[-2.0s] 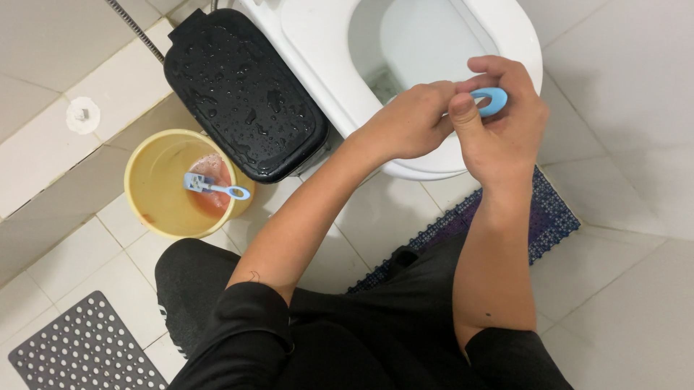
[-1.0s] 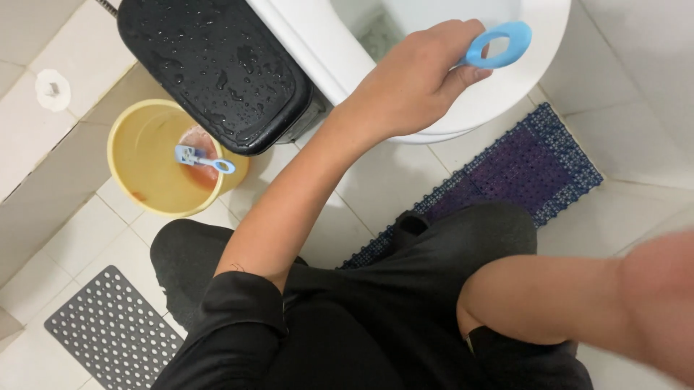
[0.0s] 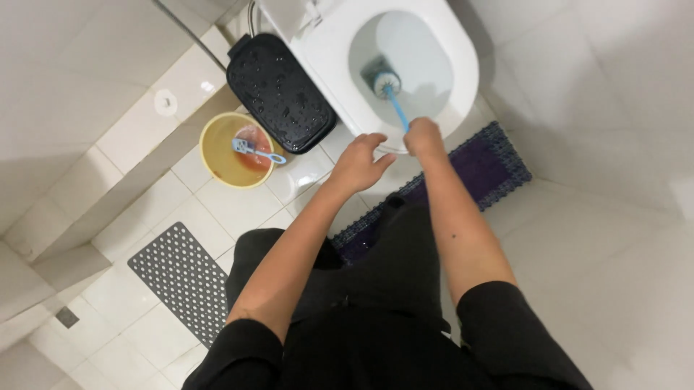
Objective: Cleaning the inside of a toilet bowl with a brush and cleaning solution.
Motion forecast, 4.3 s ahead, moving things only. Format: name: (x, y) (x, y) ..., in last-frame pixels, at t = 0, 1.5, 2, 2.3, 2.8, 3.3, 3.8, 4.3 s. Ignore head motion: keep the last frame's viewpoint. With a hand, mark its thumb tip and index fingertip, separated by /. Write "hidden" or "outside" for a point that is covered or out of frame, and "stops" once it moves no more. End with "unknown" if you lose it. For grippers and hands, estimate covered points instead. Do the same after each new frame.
blue toilet brush with round white bristle head: (398, 109) (391, 103) (385, 112) (381, 94) (391, 112) (375, 116) (378, 92) (378, 89)
left hand: (393, 157)/(384, 138) (354, 145)/(344, 138) (359, 146)/(350, 139) (358, 147)/(350, 141) (359, 147)/(351, 140) (360, 147)/(352, 140) (358, 146)/(349, 139) (367, 146)/(358, 138)
right hand: (411, 139)/(411, 135) (407, 133)/(406, 136) (403, 143)/(404, 142) (384, 124)/(388, 124) (405, 145)/(410, 141) (386, 149)/(388, 148) (384, 123)/(386, 126) (386, 123)/(387, 124)

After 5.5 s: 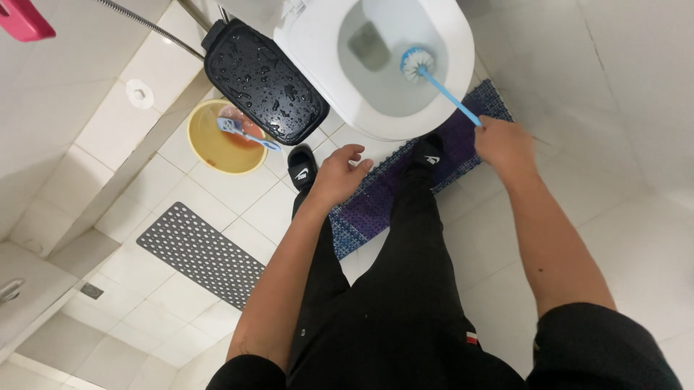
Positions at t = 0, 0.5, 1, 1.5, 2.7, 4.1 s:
blue toilet brush with round white bristle head: (448, 95) (428, 89) (378, 91) (397, 100) (398, 96) (364, 95)
right hand: (477, 128)/(475, 123) (455, 126)/(455, 121) (388, 126)/(389, 125) (416, 127)/(420, 127) (413, 132)/(416, 126) (378, 131)/(382, 122)

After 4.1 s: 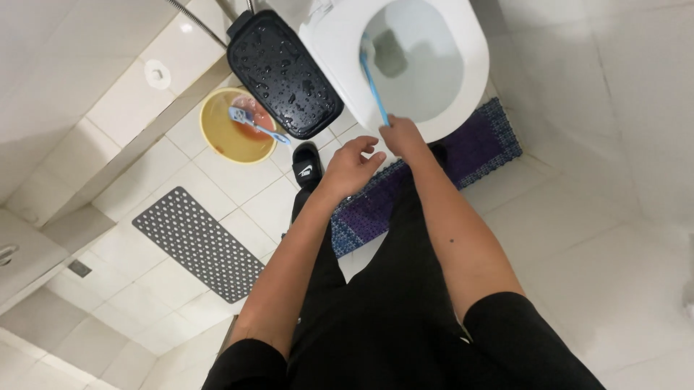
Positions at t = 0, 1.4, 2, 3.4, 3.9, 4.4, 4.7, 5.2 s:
blue toilet brush with round white bristle head: (375, 93) (369, 92) (431, 50) (411, 94) (396, 104) (429, 121) (386, 85) (388, 100)
right hand: (386, 130)/(389, 122) (378, 124)/(380, 120) (463, 88)/(464, 78) (418, 128)/(420, 128) (404, 138)/(408, 133) (447, 155)/(448, 150) (399, 122)/(402, 116) (401, 137)/(401, 133)

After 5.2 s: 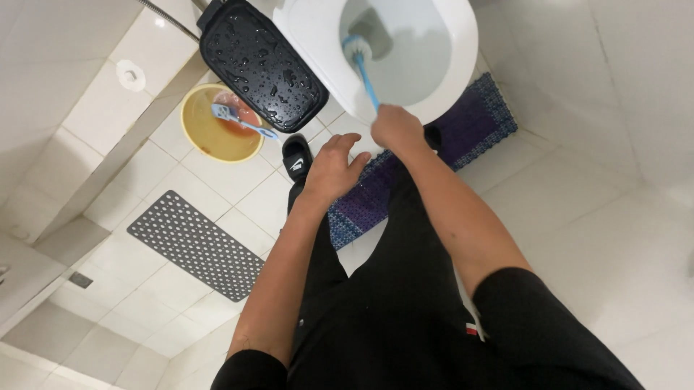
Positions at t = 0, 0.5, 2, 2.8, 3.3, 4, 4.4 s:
blue toilet brush with round white bristle head: (368, 83) (368, 70) (373, 38) (398, 38) (388, 49) (415, 57) (403, 82)
right hand: (384, 122)/(384, 118) (382, 107)/(383, 101) (378, 66)/(379, 75) (406, 69)/(412, 57) (402, 72)/(406, 72) (434, 96)/(442, 82) (430, 111)/(431, 100)

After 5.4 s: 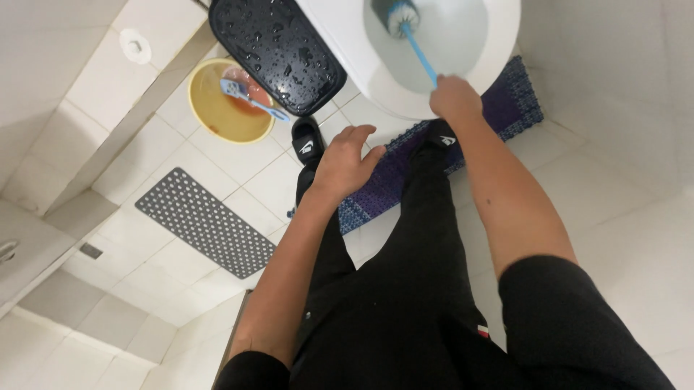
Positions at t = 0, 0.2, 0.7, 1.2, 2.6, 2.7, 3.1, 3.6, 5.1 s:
blue toilet brush with round white bristle head: (420, 54) (440, 95) (406, 80) (434, 62) (422, 86) (417, 101) (395, 60) (382, 100) (364, 72)
left hand: (382, 149)/(374, 128) (384, 149)/(375, 130) (383, 151)/(375, 131) (382, 152)/(373, 132) (391, 159)/(383, 140) (392, 162)/(385, 142) (391, 167)/(384, 145) (360, 171)/(353, 152) (360, 169)/(352, 149)
right hand: (441, 95)/(442, 86) (467, 132)/(468, 116) (424, 126)/(426, 116) (457, 99)/(460, 91) (451, 116)/(450, 116) (445, 133)/(442, 129) (399, 99)/(405, 100) (404, 141)/(409, 127) (378, 113)/(379, 107)

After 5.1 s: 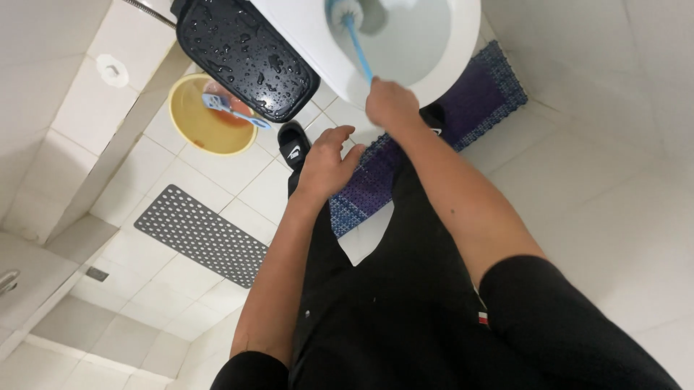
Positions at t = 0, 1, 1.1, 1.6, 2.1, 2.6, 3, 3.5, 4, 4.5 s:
blue toilet brush with round white bristle head: (359, 51) (409, 51) (392, 52) (435, 55) (375, 19) (350, 42) (364, 27) (360, 30) (364, 78) (382, 38)
left hand: (361, 148)/(351, 129) (358, 146)/(348, 128) (358, 147)/(348, 128) (354, 147)/(344, 131) (346, 142)/(335, 127) (340, 145)/(330, 128) (338, 152)/(329, 135) (336, 152)/(326, 135) (347, 154)/(339, 137) (354, 150)/(347, 131)
right hand: (376, 92)/(378, 87) (439, 85)/(439, 82) (422, 82)/(422, 78) (471, 84)/(466, 80) (398, 34)/(396, 40) (364, 72)/(366, 59) (368, 54)/(367, 44) (355, 46)/(356, 37) (395, 122)/(389, 97) (411, 73)/(403, 57)

